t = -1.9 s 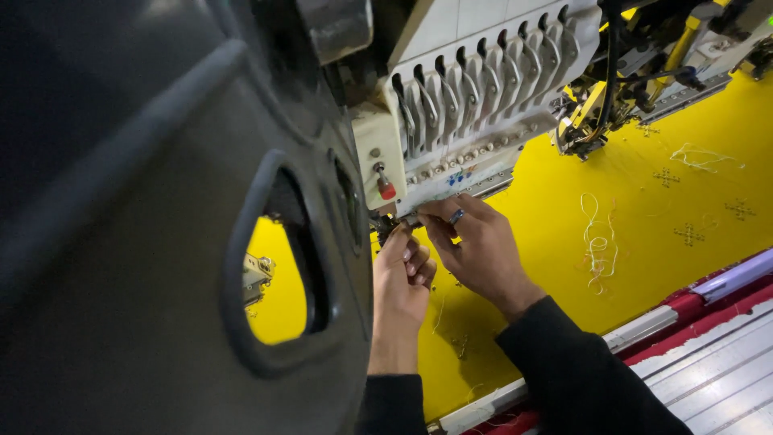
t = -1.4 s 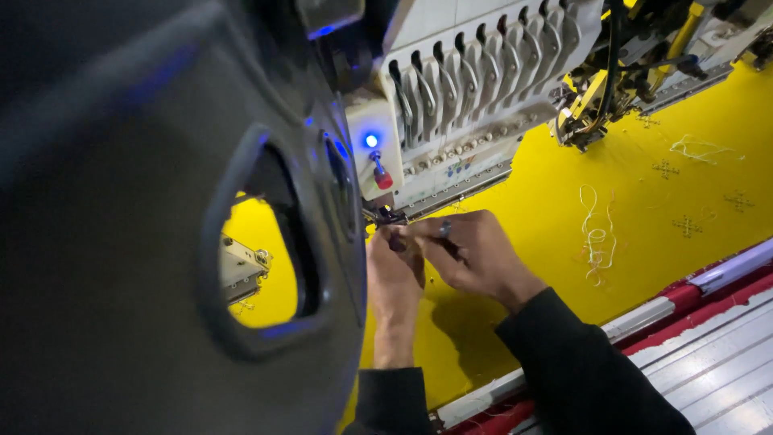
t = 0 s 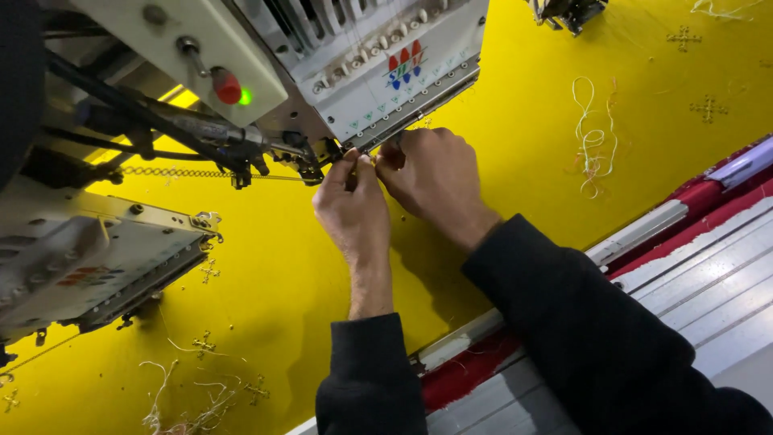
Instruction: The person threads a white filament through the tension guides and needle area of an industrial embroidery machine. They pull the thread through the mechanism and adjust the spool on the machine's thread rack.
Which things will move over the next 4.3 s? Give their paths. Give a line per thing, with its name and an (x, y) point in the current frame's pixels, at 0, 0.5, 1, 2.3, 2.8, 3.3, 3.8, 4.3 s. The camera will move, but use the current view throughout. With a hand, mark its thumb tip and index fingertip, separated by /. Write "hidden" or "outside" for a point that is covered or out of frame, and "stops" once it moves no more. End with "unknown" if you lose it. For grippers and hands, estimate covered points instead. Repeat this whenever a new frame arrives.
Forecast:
left hand: (362, 161)/(361, 151) (362, 162)/(361, 153) (363, 164)/(361, 152) (365, 161)/(367, 151) (367, 163)/(366, 153) (366, 165)/(370, 154) (361, 159)/(360, 154) (268, 215)/(270, 211)

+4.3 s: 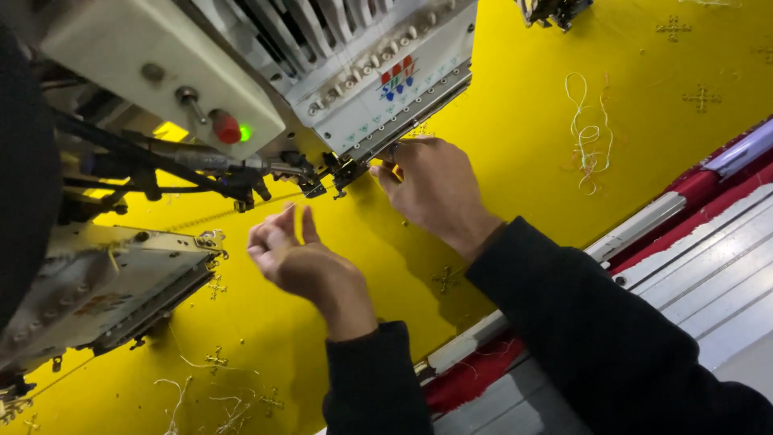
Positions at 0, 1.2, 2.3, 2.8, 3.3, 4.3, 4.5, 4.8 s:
thin white embroidery thread: hidden (369, 188) (366, 188) (367, 180) (364, 182) (380, 180) (382, 172) (376, 168)
left hand: (268, 230)/(270, 226) (343, 217)/(358, 229) (361, 202)/(376, 201) (364, 195)/(364, 190) (366, 203)/(370, 188) (367, 178)/(369, 154) stops
right hand: (380, 175)/(382, 165) (383, 163)/(382, 161) (374, 164)/(364, 171) (379, 178)/(369, 161) (382, 174)/(370, 156) (376, 164)/(369, 188) (370, 159)/(374, 184) (376, 153)/(388, 194)

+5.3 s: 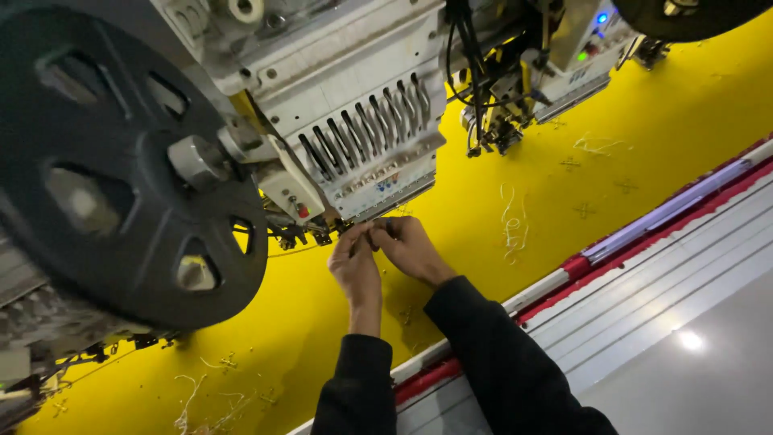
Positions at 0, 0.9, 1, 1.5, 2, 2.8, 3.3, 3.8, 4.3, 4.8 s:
thin white embroidery thread: (368, 233) (374, 243) (380, 255) (394, 251) (391, 243) (393, 248) (390, 246) (392, 247) stops
left hand: (368, 233)/(372, 223) (386, 261)/(381, 251) (391, 278)/(386, 263) (408, 282)/(415, 269) (405, 269)/(412, 255) (398, 263)/(407, 249) (397, 266)/(401, 250) (403, 265)/(405, 249) (407, 267)/(412, 257) (408, 266)/(413, 253)
right hand: (375, 232)/(369, 244) (365, 205)/(357, 205) (368, 211)/(360, 210) (367, 208)/(361, 217) (360, 215)/(360, 220) (381, 6)/outside outside outside outside outside

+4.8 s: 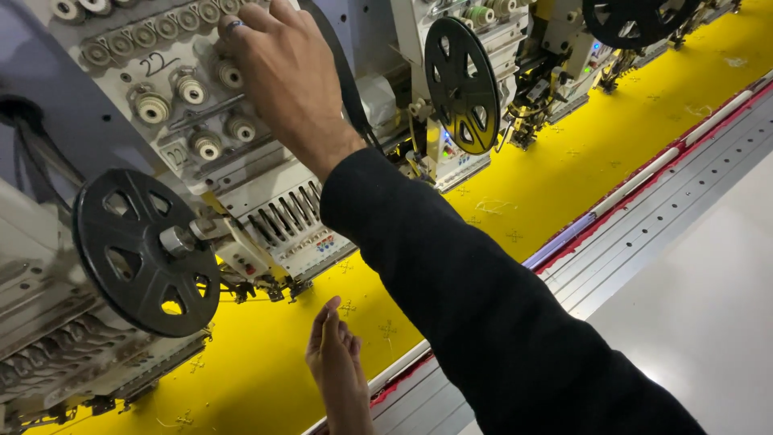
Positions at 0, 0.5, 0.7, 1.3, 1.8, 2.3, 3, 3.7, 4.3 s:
left hand: (334, 308)/(340, 299) (333, 308)/(340, 298) (332, 307)/(340, 302) (329, 309)/(333, 298) (325, 312)/(329, 298) (323, 310)/(328, 299) (318, 310)/(321, 300) (338, 314)/(332, 312) (337, 316)/(333, 313)
right hand: (244, 47)/(232, 33) (244, 50)/(229, 35) (236, 53)/(227, 33) (236, 51)/(226, 26) (233, 49)/(229, 35) (235, 104)/(229, 14) (285, 102)/(271, 71) (335, 300)/(339, 297) (335, 300)/(335, 298)

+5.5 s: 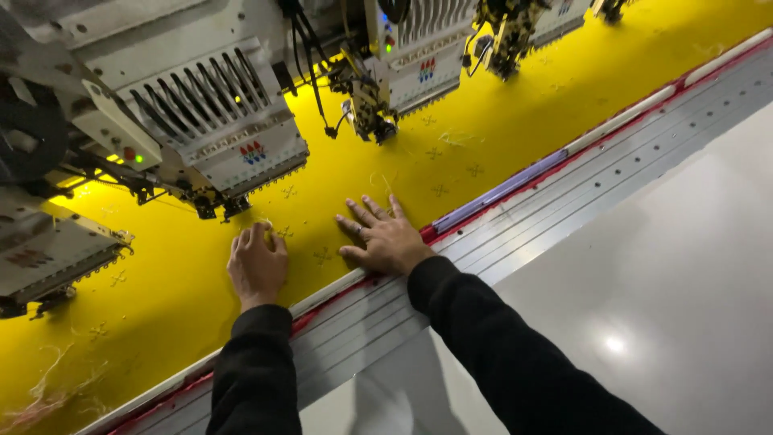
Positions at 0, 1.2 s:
thin white embroidery thread: (271, 227) (293, 214)
left hand: (274, 236)/(269, 230) (347, 211)/(333, 194)
right hand: (337, 251)/(336, 219) (391, 222)/(382, 219)

